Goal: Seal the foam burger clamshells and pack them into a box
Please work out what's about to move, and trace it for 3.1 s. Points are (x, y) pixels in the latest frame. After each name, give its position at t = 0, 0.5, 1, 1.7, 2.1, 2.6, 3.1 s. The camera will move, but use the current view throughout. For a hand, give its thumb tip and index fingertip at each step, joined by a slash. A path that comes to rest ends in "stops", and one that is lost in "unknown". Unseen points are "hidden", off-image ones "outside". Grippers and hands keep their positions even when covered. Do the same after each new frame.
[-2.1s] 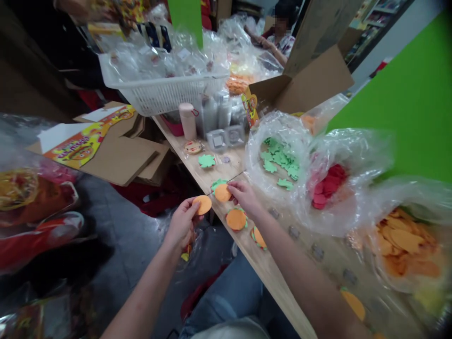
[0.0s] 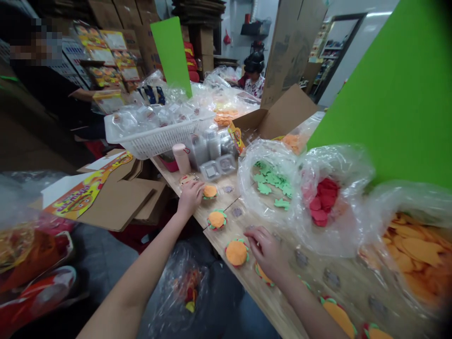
left hand: (205, 192)/(208, 186) (212, 218)/(215, 207) (400, 320)/(409, 313) (443, 301)/outside outside unknown
right hand: (251, 240)/(244, 238) (288, 268)/(277, 263) unknown

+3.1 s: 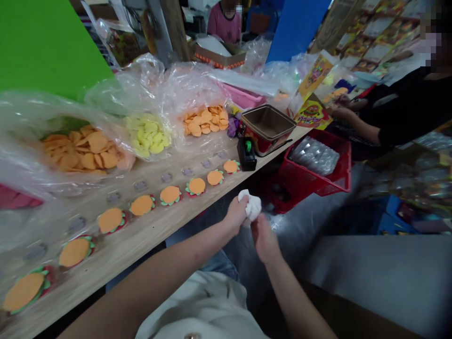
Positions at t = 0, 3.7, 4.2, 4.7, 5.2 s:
clear clamshell with foam burger: outside outside outside hidden (3, 333)
white wiping cloth: (250, 206) (57, 89) stops
left hand: (249, 195)/(248, 195) (19, 135)/(21, 140) unknown

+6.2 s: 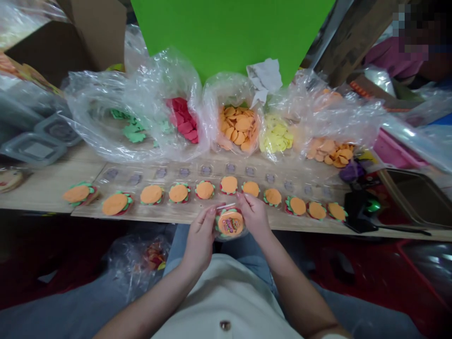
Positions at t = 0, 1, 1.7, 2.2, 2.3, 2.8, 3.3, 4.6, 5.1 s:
clear clamshell with foam burger: (230, 222) (239, 211) (234, 205) (237, 193) (240, 194) (257, 198) (269, 203) (258, 195) (266, 198)
orange foam bun slice: (230, 223) (240, 211) (235, 206) (238, 192) (240, 194) (261, 199) (274, 203) (260, 195) (268, 199)
left hand: (216, 208)/(223, 204) (241, 214)/(233, 198) (240, 204)/(230, 193) (228, 187)/(236, 184) (233, 190)/(241, 186) (276, 199)/(270, 187) (292, 205)/(282, 190) (268, 199)/(265, 185) (271, 197)/(271, 188)
right hand: (238, 195)/(241, 210) (256, 188)/(255, 205) (254, 189)/(250, 203) (238, 210)/(237, 216) (242, 211)/(241, 218) (376, 227)/(373, 227) (386, 224)/(381, 224) (368, 219)/(370, 221) (317, 231)/(308, 232)

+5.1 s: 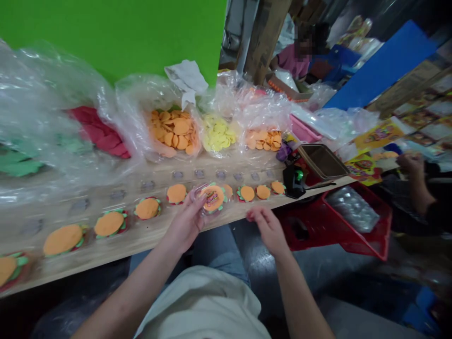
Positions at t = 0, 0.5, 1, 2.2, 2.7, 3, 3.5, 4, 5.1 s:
clear clamshell with foam burger: (212, 198) (205, 200) (205, 200) outside outside stops
clear clamshell with foam burger: outside outside outside outside outside outside outside (91, 260) (134, 241)
orange foam bun slice: outside outside outside outside outside outside outside (84, 262) (133, 243)
orange foam bun slice: (213, 198) (205, 199) (205, 199) outside outside stops
left hand: (206, 197)/(207, 187) (196, 201)/(195, 190) (194, 200)/(195, 189) outside outside outside outside (47, 261)/(54, 269) (104, 234)/(115, 229)
right hand: (256, 213)/(251, 216) (212, 222)/(213, 230) (213, 218)/(215, 224) unknown

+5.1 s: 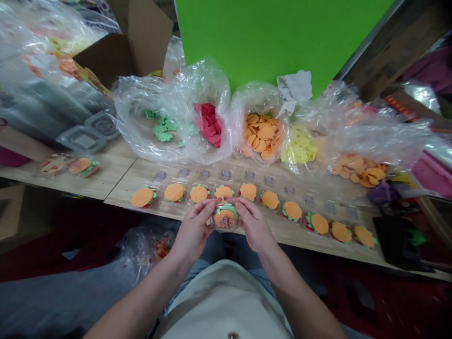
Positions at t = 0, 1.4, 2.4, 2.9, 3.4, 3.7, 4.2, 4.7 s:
clear clamshell with foam burger: (225, 218) (246, 227) (251, 215) (257, 215) (249, 228) (236, 282) (233, 296) (231, 304)
orange foam bun slice: (225, 219) (246, 229) (251, 217) (258, 218) (253, 230) (237, 283) (233, 297) (232, 305)
left hand: (215, 204)/(217, 202) (246, 210)/(246, 211) (241, 211)/(240, 201) (244, 216)/(246, 204) (239, 238)/(234, 218) (236, 260)/(236, 264) (235, 277)/(241, 279) (240, 287)/(247, 290)
right hand: (238, 203)/(231, 202) (265, 205)/(262, 220) (274, 200)/(266, 212) (280, 219)/(265, 211) (270, 210)/(265, 224) (243, 254)/(247, 267) (244, 284)/(247, 291) (245, 295)/(244, 298)

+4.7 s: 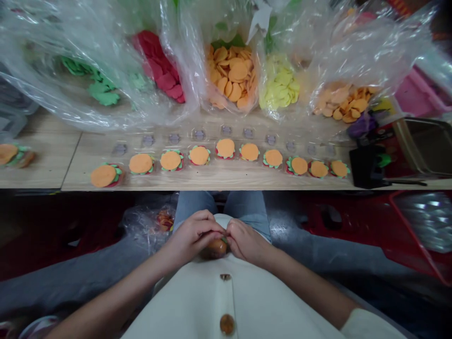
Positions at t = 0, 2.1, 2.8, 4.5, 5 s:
clear clamshell with foam burger: (217, 247) (300, 156) (302, 158) outside hidden
orange foam bun slice: (217, 248) (301, 153) (303, 156) outside hidden
left hand: (220, 234)/(228, 234) (298, 147)/(303, 149) (300, 154)/(305, 152) outside unknown
right hand: (228, 238)/(228, 240) (388, 171)/(391, 173) (391, 183)/(384, 186) unknown

